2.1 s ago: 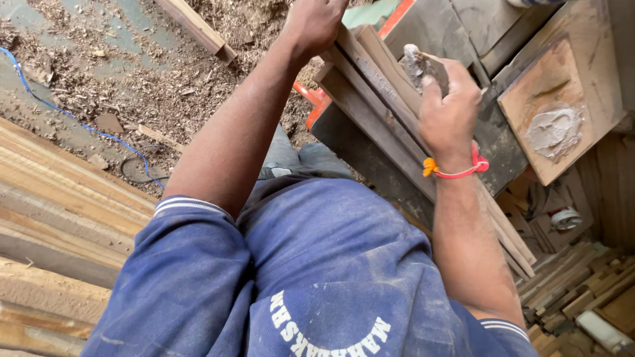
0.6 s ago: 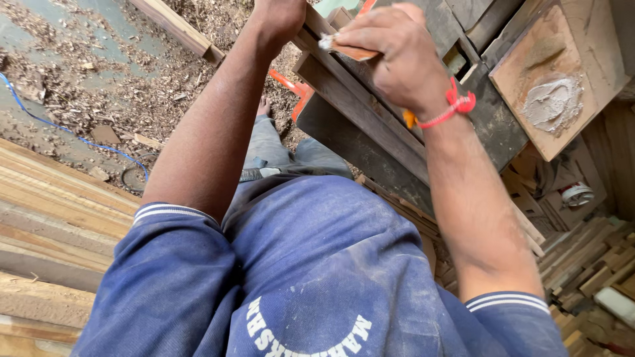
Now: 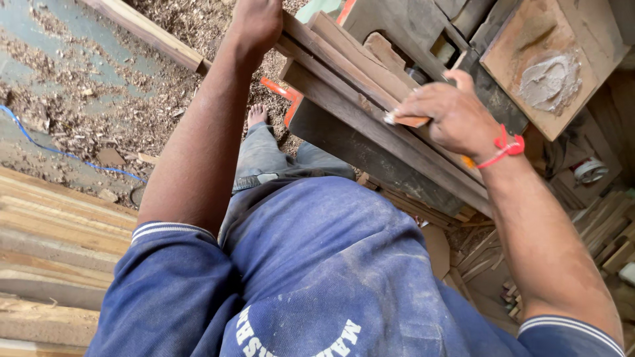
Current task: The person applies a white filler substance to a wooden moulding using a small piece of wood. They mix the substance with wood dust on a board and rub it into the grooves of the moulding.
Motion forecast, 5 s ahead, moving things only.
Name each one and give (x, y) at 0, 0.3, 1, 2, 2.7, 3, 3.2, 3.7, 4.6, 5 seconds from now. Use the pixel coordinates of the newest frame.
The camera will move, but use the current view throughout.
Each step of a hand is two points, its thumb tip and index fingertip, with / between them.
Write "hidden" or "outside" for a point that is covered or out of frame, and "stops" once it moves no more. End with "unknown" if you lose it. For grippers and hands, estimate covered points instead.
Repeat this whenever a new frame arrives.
small flat scraper with white filler: (407, 118) (493, 126) (478, 210) (453, 192) (439, 159) (441, 165) (448, 168) (445, 164) (454, 178) (461, 222)
left hand: outside/(279, 11) outside outside (399, 60)/(393, 11) (301, 0)/outside (304, 0)/outside outside outside (302, 16)/outside (382, 75)/(381, 41)
right hand: (430, 112)/(397, 114) (490, 143)/(492, 126) (478, 219)/(486, 207) (453, 203)/(459, 190) (442, 173)/(442, 155) (445, 180)/(446, 160) (449, 181)/(450, 162) (454, 179)/(451, 165) (455, 188)/(460, 173) (462, 227)/(460, 216)

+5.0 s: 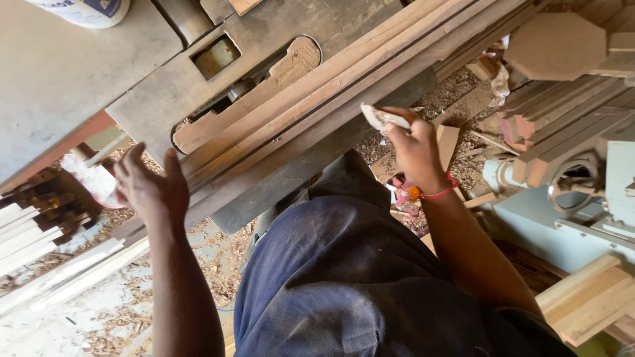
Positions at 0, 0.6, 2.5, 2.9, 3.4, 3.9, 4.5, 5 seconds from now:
small flat scraper with white filler: (383, 118) (429, 60) outside (364, 30) (213, 135) (147, 170) (125, 209) (141, 225)
left hand: (169, 156)/(138, 149) (275, 179)/(211, 123) (85, 239)/(89, 259) (91, 252)/(117, 248) (88, 252)/(100, 251) (100, 240)/(108, 244) (113, 231)/(119, 236) (114, 237)/(123, 240)
right hand: (387, 125)/(378, 113) (441, 63)/(430, 54) (431, 4)/outside (390, 15)/(359, 2) (219, 120)/(199, 116) (145, 163)/(127, 155) (150, 205)/(115, 212) (132, 209)/(138, 228)

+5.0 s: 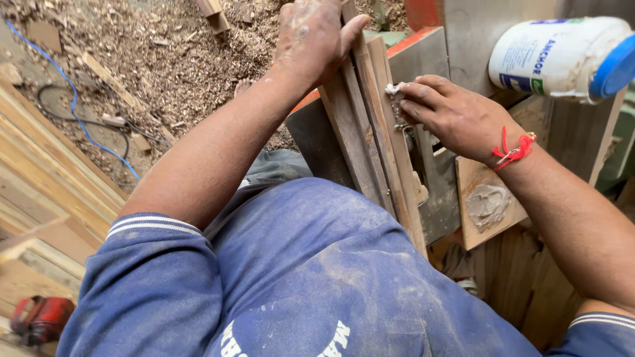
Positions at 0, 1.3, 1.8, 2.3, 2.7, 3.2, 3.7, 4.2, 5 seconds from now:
small flat scraper with white filler: (400, 102) (395, 89) (394, 75) (400, 57) (393, 52) (399, 94) (414, 96) (416, 89) (384, 49)
left hand: (366, 19)/(339, 4) (377, 20)/(345, 11) (375, 16)/(354, 6) (371, 20)/outside (371, 20)/outside (367, 19)/outside (355, 30)/(329, 21) (351, 52)/(330, 43) (354, 38)/(335, 22)
right hand: (432, 120)/(403, 102) (422, 106)/(399, 87) (422, 94)/(397, 73) (420, 83)/(401, 57) (408, 81)/(393, 49) (399, 119)/(401, 101) (417, 120)/(415, 86) (424, 113)/(422, 72) (390, 84)/(371, 63)

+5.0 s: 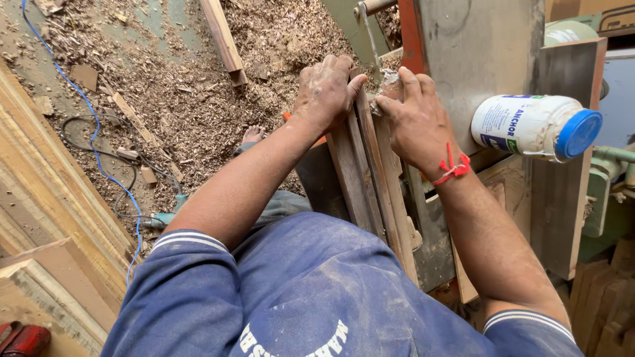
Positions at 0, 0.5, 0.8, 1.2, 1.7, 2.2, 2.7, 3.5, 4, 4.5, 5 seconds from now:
small flat scraper with white filler: (390, 87) (398, 131) (407, 157) (417, 159) (417, 169) (434, 156) (431, 164) (410, 177) (461, 274) (445, 278) (428, 288)
left hand: (364, 78)/(348, 64) (363, 67)/(345, 56) (358, 62)/(342, 48) (350, 56)/(357, 42) (351, 57)/(365, 50) (421, 102)/(445, 84) (427, 165)/(455, 145) (411, 187)/(427, 154) (390, 191)/(395, 184) (385, 206)/(401, 195) (388, 181)/(397, 166)
right hand: (394, 116)/(378, 97) (401, 154)/(391, 139) (408, 172)/(400, 159) (407, 174)/(413, 157) (403, 186)/(414, 166) (462, 175)/(437, 145) (460, 183)/(438, 153) (425, 190)/(406, 172) (464, 292)/(460, 272) (451, 297)/(446, 273) (438, 308)/(434, 281)

